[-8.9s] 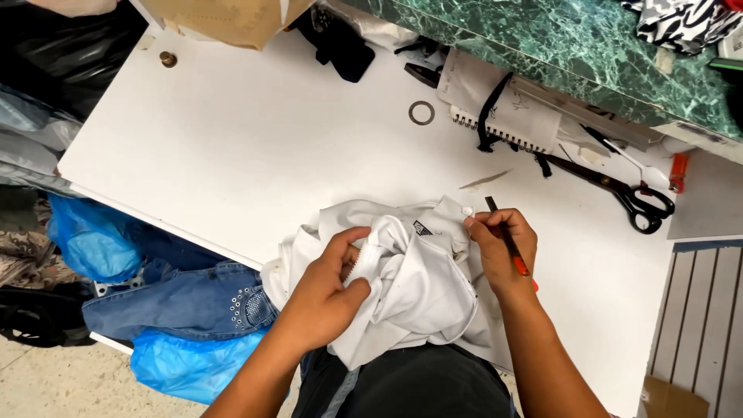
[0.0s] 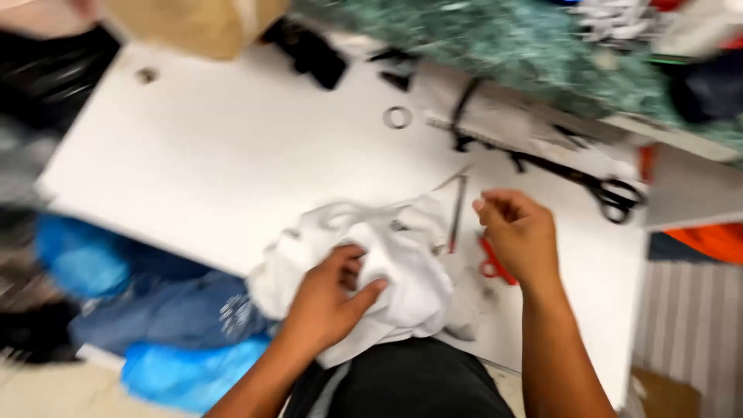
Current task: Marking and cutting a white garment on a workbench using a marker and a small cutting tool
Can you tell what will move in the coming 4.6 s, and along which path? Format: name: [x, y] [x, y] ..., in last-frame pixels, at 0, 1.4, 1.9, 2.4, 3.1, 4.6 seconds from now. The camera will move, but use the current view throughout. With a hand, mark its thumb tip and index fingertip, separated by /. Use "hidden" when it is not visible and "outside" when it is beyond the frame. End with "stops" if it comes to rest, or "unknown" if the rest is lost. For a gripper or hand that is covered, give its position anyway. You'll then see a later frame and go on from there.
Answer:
white zippered garment: [366, 273] [371, 274] [363, 281] [365, 279] [363, 272] [357, 256]
thin blade with red end: [457, 214] hidden hidden hidden hidden [542, 310]
left hand: [375, 284]/[360, 254] [343, 296]/[345, 284] [300, 255]/[300, 246] [299, 249]/[298, 242] [377, 267]/[385, 263] [410, 269]/[413, 292]

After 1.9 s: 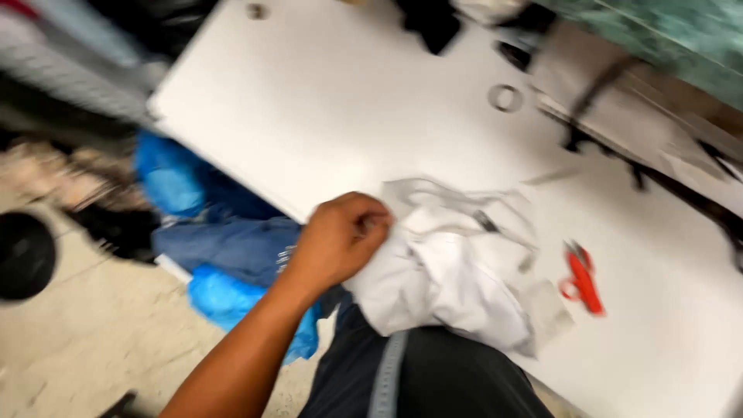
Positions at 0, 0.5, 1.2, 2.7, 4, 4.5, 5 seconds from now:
white zippered garment: [447, 265] [450, 263] [448, 255] [486, 245] [470, 240] [476, 243] [483, 242]
thin blade with red end: hidden hidden hidden [695, 367] [615, 382] [628, 382] [617, 385]
left hand: [390, 221]/[390, 212] [390, 215]/[388, 208] [467, 255]/[475, 253] [555, 278]/[538, 300] [570, 309]/[532, 329] [563, 342]/[520, 349] [554, 352]/[504, 347]
right hand: [627, 233]/[629, 227] [629, 232]/[634, 205] [480, 275]/[487, 251] [643, 358]/[679, 315] [571, 346]/[600, 357] [624, 381]/[654, 396] [581, 356]/[618, 373]

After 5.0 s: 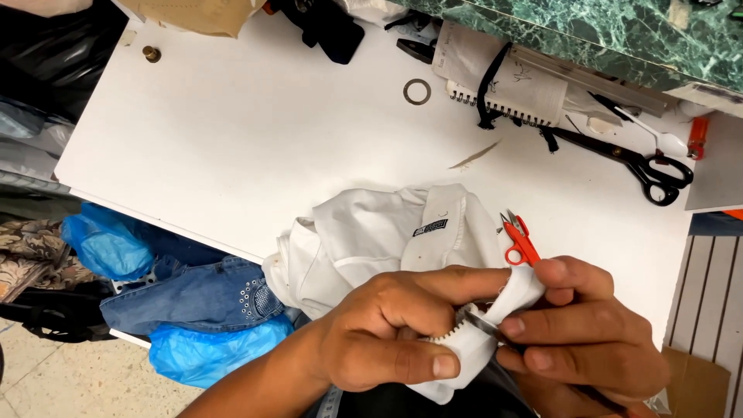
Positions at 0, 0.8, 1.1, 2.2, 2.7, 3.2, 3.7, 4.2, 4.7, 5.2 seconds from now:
white zippered garment: [389, 261] [390, 257] [392, 259] [392, 252] [388, 260] [384, 272] [390, 278] [385, 262] [384, 258] [380, 257]
thin blade with red end: [540, 366] [544, 371] [534, 377] [620, 320] [499, 347] [542, 297] [521, 380] [532, 365] [531, 357] [536, 368]
left hand: [454, 365]/[421, 366] [422, 394]/[422, 395] [418, 404]/[415, 399] [401, 357]/[386, 345] [402, 353]/[382, 352] [421, 335]/[411, 350] [460, 321]/[457, 342] [463, 335]/[444, 349] [455, 366]/[411, 354] [443, 388]/[409, 362]
right hand: [504, 346]/[536, 355] [521, 366]/[541, 371] [524, 369]/[538, 379] [585, 306]/[562, 287] [436, 332]/[479, 342] [466, 285]/[495, 294] [529, 412]/[510, 401] [507, 350]/[527, 350] [531, 360]/[547, 367] [538, 369]/[557, 378]

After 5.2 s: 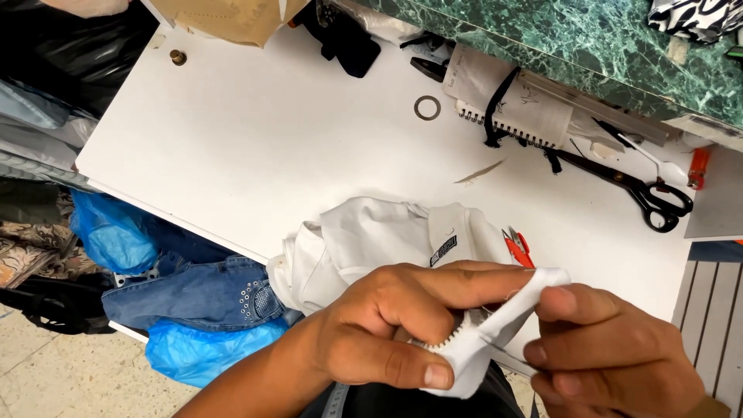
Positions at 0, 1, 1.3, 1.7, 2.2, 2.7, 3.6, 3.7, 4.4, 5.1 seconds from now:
white zippered garment: [389, 258] [400, 257] [398, 260] [396, 262] [392, 265] [394, 264] [395, 264] [396, 261] [388, 270] [371, 262]
thin blade with red end: [534, 374] [529, 377] [529, 386] [527, 381] [517, 382] [517, 384] [529, 376] [628, 373] [497, 299] [509, 289]
left hand: [445, 380]/[412, 358] [428, 402]/[421, 397] [413, 405]/[407, 400] [414, 402]/[404, 396] [401, 412]/[400, 402] [402, 414]/[401, 406] [398, 409]/[401, 401] [404, 396]/[409, 389] [419, 293]/[393, 307] [465, 333]/[458, 339]
right hand: [535, 376]/[553, 384] [524, 383]/[543, 388] [549, 401]/[563, 402] [541, 396]/[557, 394] [513, 383]/[529, 389] [530, 385]/[534, 394] [563, 395]/[555, 396] [593, 380]/[581, 377] [439, 294]/[474, 296] [477, 280]/[468, 274]

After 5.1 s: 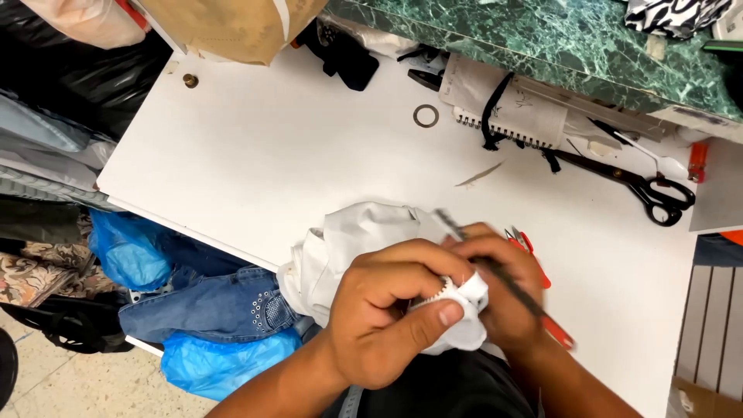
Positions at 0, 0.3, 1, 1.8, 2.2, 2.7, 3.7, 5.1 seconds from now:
white zippered garment: [371, 255] [372, 256] [373, 259] [387, 263] stops
thin blade with red end: [505, 279] [525, 353] [517, 358] [518, 387] [517, 390] [524, 400] [522, 397] [513, 394]
left hand: [456, 312]/[453, 321] [458, 303]/[443, 322] [457, 333]/[434, 342] [461, 383]/[432, 376] [456, 385]/[428, 381] [444, 398]/[420, 392] [426, 398]/[420, 404] [421, 390]/[541, 291]
right hand: [474, 272]/[465, 267] [531, 389]/[531, 377] [496, 366]/[528, 356] [509, 368]/[540, 384] [525, 392]/[542, 398] [542, 400]/[549, 413] [530, 403]/outside [526, 406]/[552, 406]

